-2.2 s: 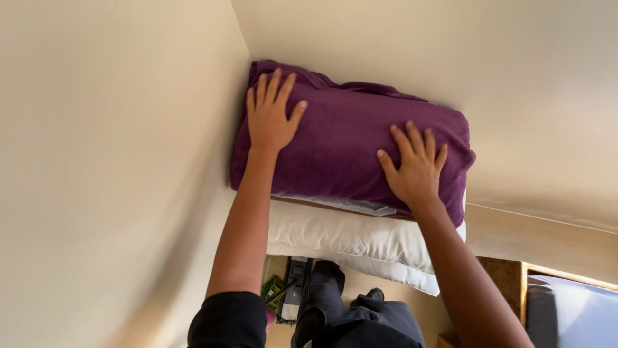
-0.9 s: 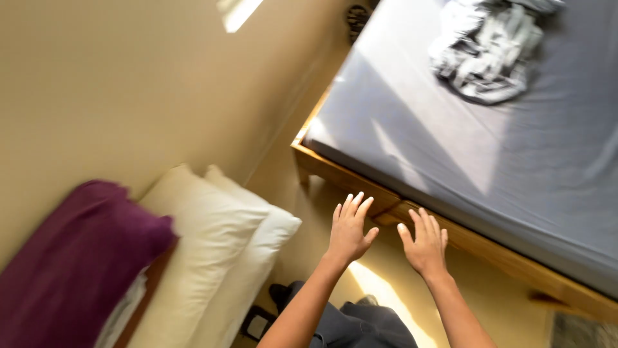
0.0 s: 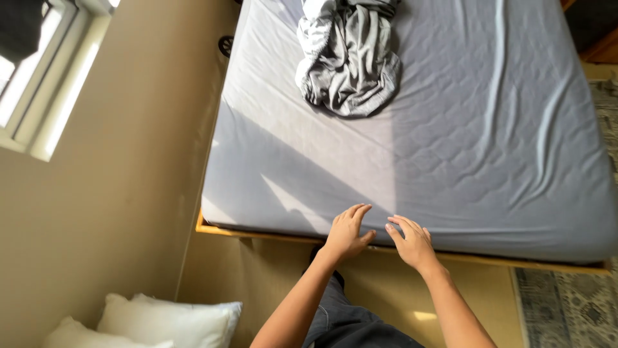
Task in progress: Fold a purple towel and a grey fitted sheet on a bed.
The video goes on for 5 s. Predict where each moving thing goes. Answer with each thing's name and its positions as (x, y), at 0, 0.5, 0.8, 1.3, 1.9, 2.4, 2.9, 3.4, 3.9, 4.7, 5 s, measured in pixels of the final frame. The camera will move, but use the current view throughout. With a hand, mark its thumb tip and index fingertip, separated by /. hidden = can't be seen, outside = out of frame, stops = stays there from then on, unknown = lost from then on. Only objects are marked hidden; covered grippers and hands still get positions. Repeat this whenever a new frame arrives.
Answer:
grey fitted sheet: (349, 56) (349, 56) (349, 56) (343, 68) (353, 85) (371, 115) (355, 101) (366, 113) (381, 103) (350, 122) (346, 120)
left hand: (373, 234)/(368, 205) (372, 175)/(366, 158) (330, 121)/(323, 115) (340, 126)/(329, 119) (347, 184)/(342, 182) (421, 253)/(407, 247) (400, 206)/(398, 197) (405, 195)/(406, 174) (439, 212)/(417, 209) (415, 188)/(389, 184) (406, 186)/(398, 174)
right hand: (390, 227)/(392, 219) (396, 180)/(396, 181) (398, 161)/(398, 164) (395, 156)/(393, 160) (423, 167)/(407, 171) (446, 204)/(438, 203) (399, 199)/(399, 196) (445, 206)/(442, 204) (432, 211)/(437, 201) (403, 276)/(426, 265) (413, 184)/(419, 186)

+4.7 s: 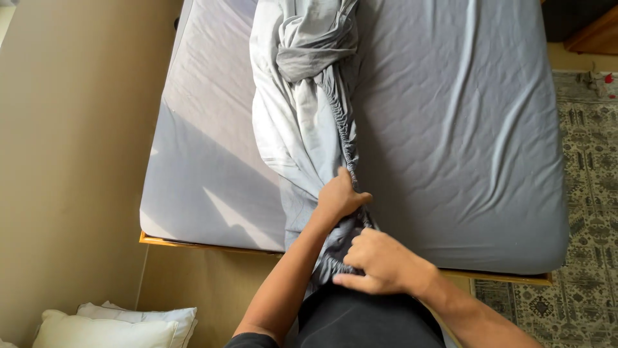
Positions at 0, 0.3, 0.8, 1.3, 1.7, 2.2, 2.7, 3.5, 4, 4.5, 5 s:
grey fitted sheet: (309, 121) (307, 117) (332, 130) (321, 111) (334, 118) (335, 114) (348, 108) (338, 114) (337, 119) stops
left hand: (370, 192)/(347, 186) (360, 191)/(355, 177) (395, 236)/(393, 227) (367, 166)/(357, 179) (391, 224)/(379, 222) (378, 197)/(385, 179) (393, 192)/(390, 184) (384, 187)/(390, 175) (341, 158)/(342, 146) (372, 174)/(372, 161) (405, 182)/(410, 167)
right hand: (338, 292)/(363, 280) (358, 195)/(367, 195) (383, 162)/(382, 157) (374, 221)/(364, 213) (388, 188)/(399, 185) (393, 208)/(396, 196) (394, 197)/(404, 178) (431, 188)/(430, 164) (447, 230)/(444, 215) (448, 198)/(452, 185) (417, 177)/(415, 171)

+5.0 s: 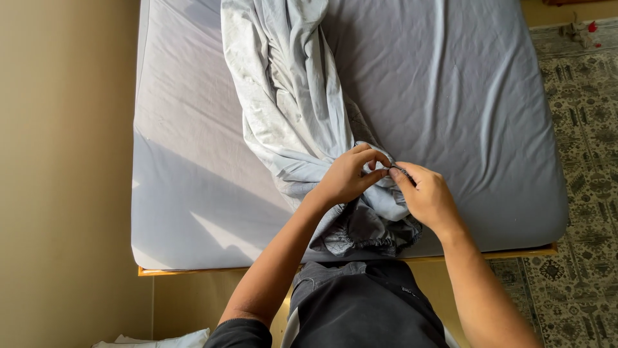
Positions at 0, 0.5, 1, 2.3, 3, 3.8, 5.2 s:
grey fitted sheet: (304, 126) (300, 123) (295, 123) (300, 120) (301, 112) (287, 110) (298, 97)
left hand: (383, 176)/(386, 160) (352, 192)/(372, 163) (347, 192)/(353, 182) (362, 193)/(369, 180) (313, 138)/(308, 133) (242, 129)/(231, 128) (240, 144)/(232, 142)
right hand: (394, 169)/(394, 162) (369, 182)/(357, 165) (374, 186)/(366, 176) (367, 200)/(370, 181) (334, 220)/(348, 207) (350, 141)/(375, 119) (464, 71)/(461, 77)

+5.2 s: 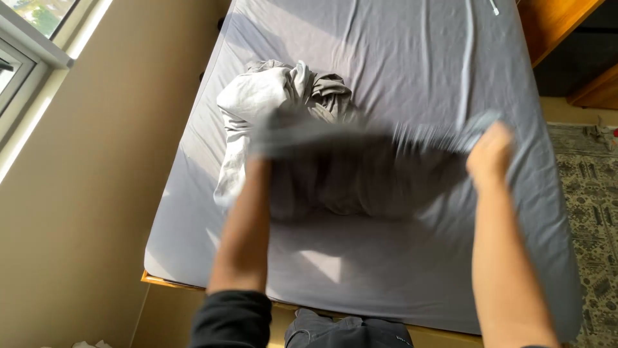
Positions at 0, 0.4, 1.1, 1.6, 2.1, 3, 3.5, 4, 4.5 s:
grey fitted sheet: (333, 145) (344, 108) (358, 117) (326, 158) (323, 170) (338, 185) (358, 198) (361, 209) (369, 199)
left hand: (273, 178)/(266, 174) (298, 237)/(297, 226) (310, 179)/(302, 170) (349, 257)/(349, 245) (358, 270)/(350, 249) (343, 252)/(349, 227) (328, 203)/(336, 214) (255, 160)/(263, 156) (321, 195)/(318, 186)
right hand: (490, 147)/(487, 151) (461, 202)/(463, 197) (512, 196)/(501, 193) (368, 262)/(365, 235) (368, 263)/(370, 250) (469, 310)/(468, 299) outside/(456, 338) unknown

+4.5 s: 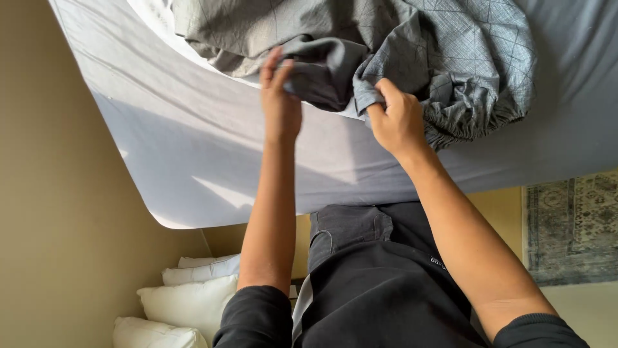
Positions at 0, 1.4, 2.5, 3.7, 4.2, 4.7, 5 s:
grey fitted sheet: (367, 48) (343, 39) (349, 37) (339, 32) (348, 16) (349, 24) (355, 23)
left hand: (292, 66)/(284, 48) (360, 106)/(379, 112) (371, 110)/(380, 90) (335, 82)/(357, 90) (259, 71)/(275, 59) (253, 81)/(267, 73) (247, 77)/(270, 65)
right hand: (368, 91)/(373, 94) (376, 108)/(386, 109) (389, 111)/(410, 120) (475, 103)/(506, 98) (462, 115)/(467, 97) (418, 141)/(413, 119) (407, 119)/(409, 107)

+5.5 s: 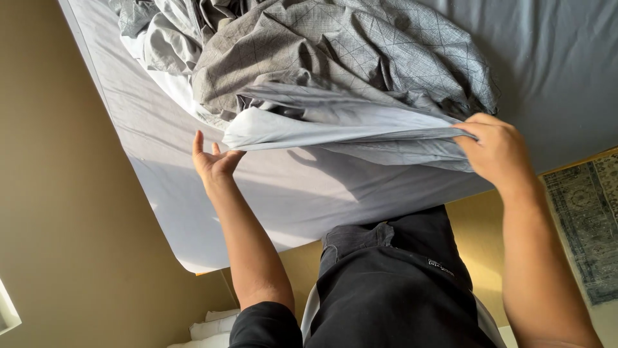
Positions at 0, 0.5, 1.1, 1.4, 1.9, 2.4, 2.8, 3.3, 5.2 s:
grey fitted sheet: (319, 82) (350, 122) (337, 109) (336, 111) (335, 113) (358, 118) (332, 115) (322, 110) (339, 98)
left hand: (198, 130)/(220, 136) (153, 178)/(142, 168) (448, 148)/(479, 112) (399, 83)/(408, 67) (372, 105)/(367, 57) (352, 111)/(351, 102) (442, 165)/(461, 144) (405, 113)/(404, 89) (283, 187)/(278, 190)
right hand: (458, 136)/(458, 127) (555, 151)/(550, 139) (491, 194)/(484, 166) (512, 212)/(504, 188) (524, 167)/(501, 139) (570, 207)/(539, 185) (480, 183)/(450, 163) (459, 103)/(454, 76) outside

